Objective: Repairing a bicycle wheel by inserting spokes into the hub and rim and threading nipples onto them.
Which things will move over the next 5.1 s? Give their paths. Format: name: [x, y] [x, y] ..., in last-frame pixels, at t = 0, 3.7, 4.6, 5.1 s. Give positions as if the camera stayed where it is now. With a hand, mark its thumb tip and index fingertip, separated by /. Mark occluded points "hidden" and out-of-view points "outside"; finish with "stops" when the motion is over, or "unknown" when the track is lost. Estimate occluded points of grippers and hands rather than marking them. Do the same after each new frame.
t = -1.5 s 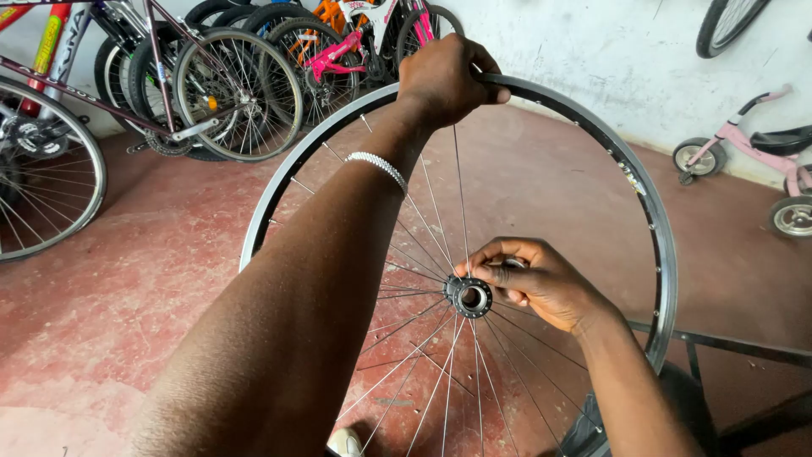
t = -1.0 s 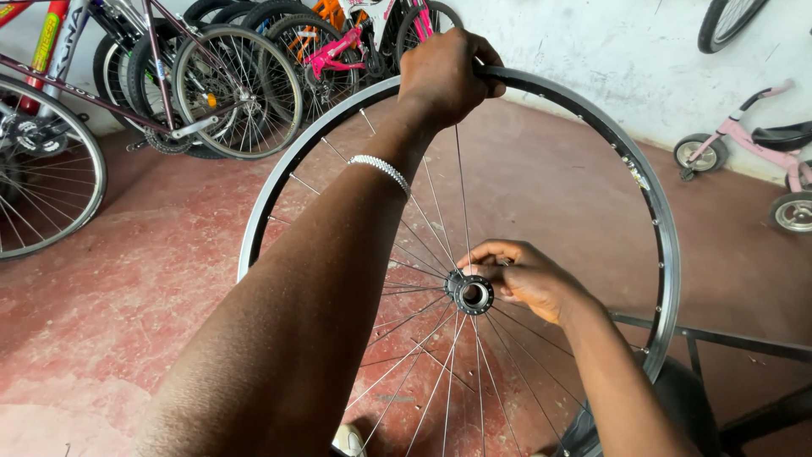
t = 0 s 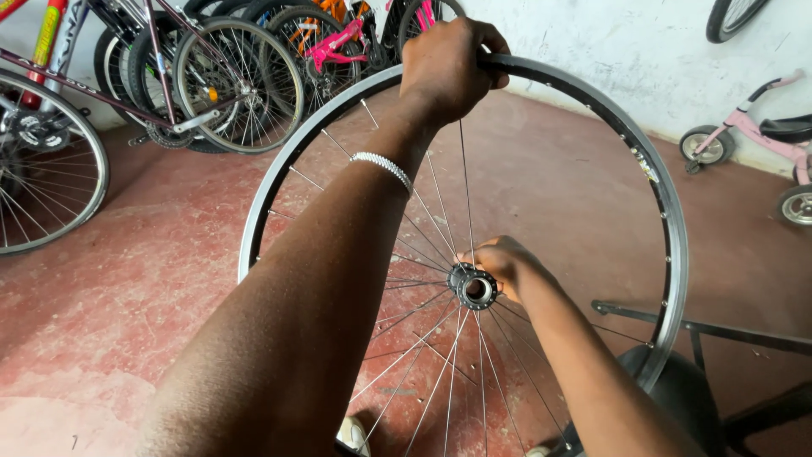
left hand: [498, 77]/[504, 66] [512, 73]/[496, 38] [467, 66]/[478, 32] [523, 60]/[518, 62]

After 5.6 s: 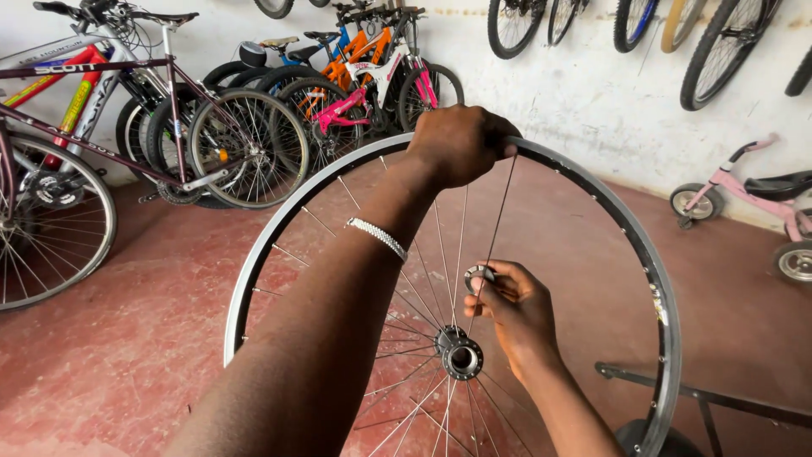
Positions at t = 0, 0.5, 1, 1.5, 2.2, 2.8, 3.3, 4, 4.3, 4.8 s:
round metal spoke wrench: [478, 278] [483, 301] [476, 294] [502, 185] [510, 179] [518, 173] [512, 180] [512, 180] [512, 191] [494, 190]
left hand: [517, 147]/[513, 142] [506, 146]/[504, 145] [504, 147]/[500, 145] [505, 148]/[504, 142] [515, 153]/[508, 140] [529, 158]/[491, 143] [531, 164]/[493, 140] [535, 171]/[490, 133] [515, 170]/[503, 154] [524, 168]/[484, 142]
right hand: [474, 282]/[477, 267] [484, 300]/[489, 292] [485, 293]/[474, 282] [520, 178]/[515, 168] [511, 176]/[521, 158] [543, 173]/[514, 173] [549, 174]/[513, 169] [504, 200]/[508, 190] [514, 178]/[511, 183] [506, 183]/[498, 181]

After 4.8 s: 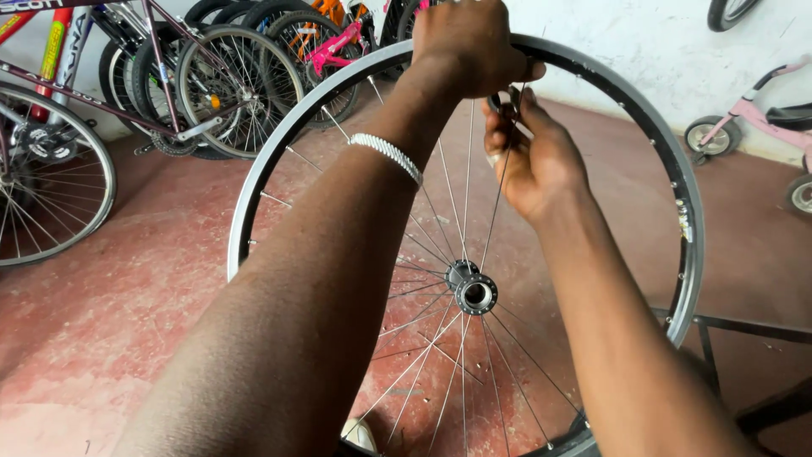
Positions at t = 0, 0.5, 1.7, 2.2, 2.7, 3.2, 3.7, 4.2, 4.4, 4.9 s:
round metal spoke wrench: [505, 104] [490, 212] [486, 235] [489, 235] [486, 231] [512, 105] [520, 75] [525, 88] [528, 82] [523, 91]
left hand: [539, 77]/[495, 49] [543, 71]/[492, 57] [542, 71]/[490, 66] [542, 71]/[490, 65] [543, 70]/[491, 68] [544, 52]/[492, 63] [527, 44]/[494, 63] [551, 64]/[493, 51] [541, 54]/[499, 56] [542, 65]/[503, 56]
right hand: [518, 95]/[509, 94] [501, 213]/[501, 198] [506, 234]/[489, 223] [495, 228]/[498, 217] [503, 227]/[489, 222] [526, 106]/[526, 90] [521, 104]/[526, 81] [533, 81]/[542, 72] [521, 89]/[539, 79] [516, 90]/[539, 95]

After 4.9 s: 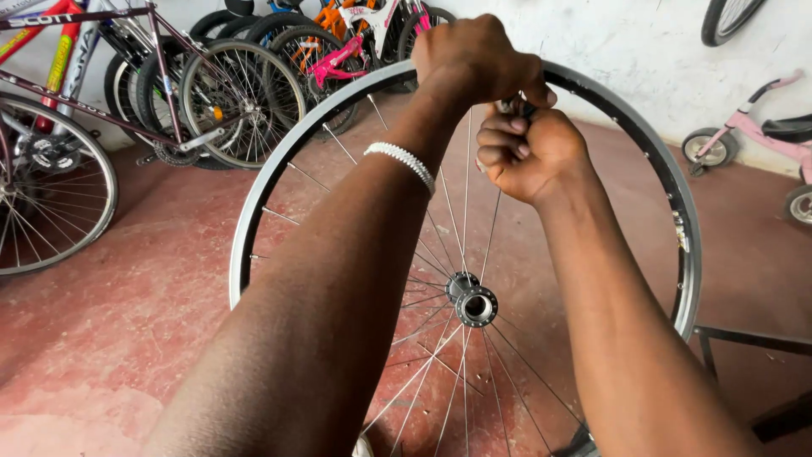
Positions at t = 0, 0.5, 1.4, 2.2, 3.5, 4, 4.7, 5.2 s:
round metal spoke wrench: [518, 108] [520, 110] [513, 116] hidden hidden [522, 109] [489, 88] [493, 99]
left hand: [536, 83]/[497, 73] [531, 92]/[498, 64] [569, 83]/[507, 96] [548, 80]/[506, 74] unknown
right hand: [510, 106]/[533, 112] [509, 136]/[523, 130] [520, 112]/[497, 121] [524, 116]/[516, 121] [520, 105]/[521, 123] [524, 107]/[500, 114] [489, 90]/[484, 107] [493, 103]/[470, 112]

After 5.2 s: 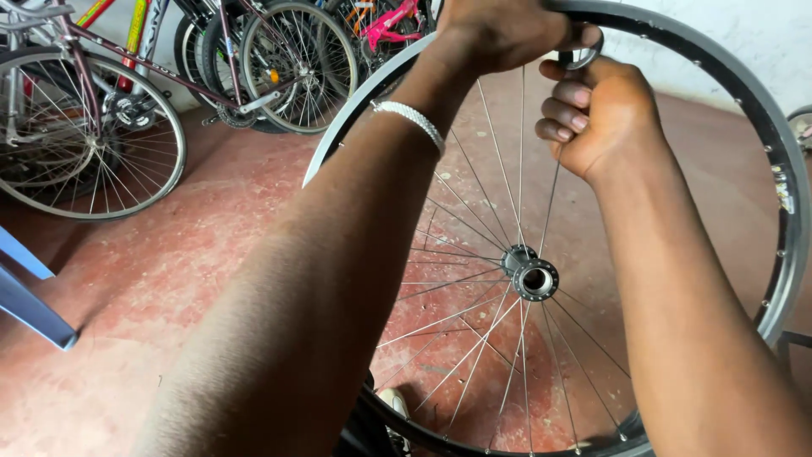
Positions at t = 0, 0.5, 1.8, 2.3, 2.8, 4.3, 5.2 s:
round metal spoke wrench: [581, 52] [579, 55] [579, 51] [587, 43] [576, 31] [571, 41] [579, 97]
left hand: [586, 30]/[538, 40] [590, 30]/[548, 56] unknown
right hand: [581, 57]/[552, 68] [568, 58]/[570, 56] [588, 56]/[573, 55] [571, 73]/[588, 26] [578, 38]/[575, 43] [593, 15]/[558, 41] [577, 38]/[578, 64]

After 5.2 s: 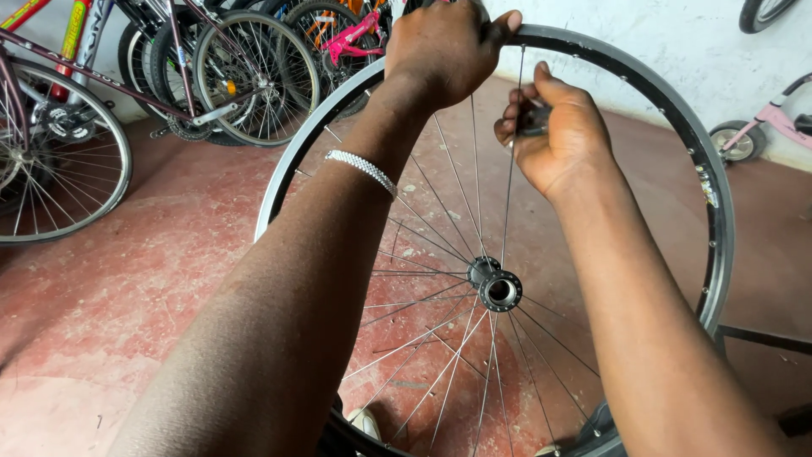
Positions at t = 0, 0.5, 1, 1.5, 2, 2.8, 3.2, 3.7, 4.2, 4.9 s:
left hand: [521, 13]/[476, 47] [519, 11]/[476, 41] [519, 12]/[477, 42] [513, 15]/[485, 29] [515, 14]/[482, 29] [512, 14]/[483, 30] [514, 13]/[477, 31] stops
right hand: [529, 63]/[531, 87] [518, 50]/[520, 59] [519, 47]/[515, 49] [515, 49]/[514, 51] [508, 46]/[514, 50] [518, 46]/[514, 53] [507, 47]/[510, 55] [521, 46]/[512, 53] [514, 50]/[514, 56] [517, 47]/[508, 52]

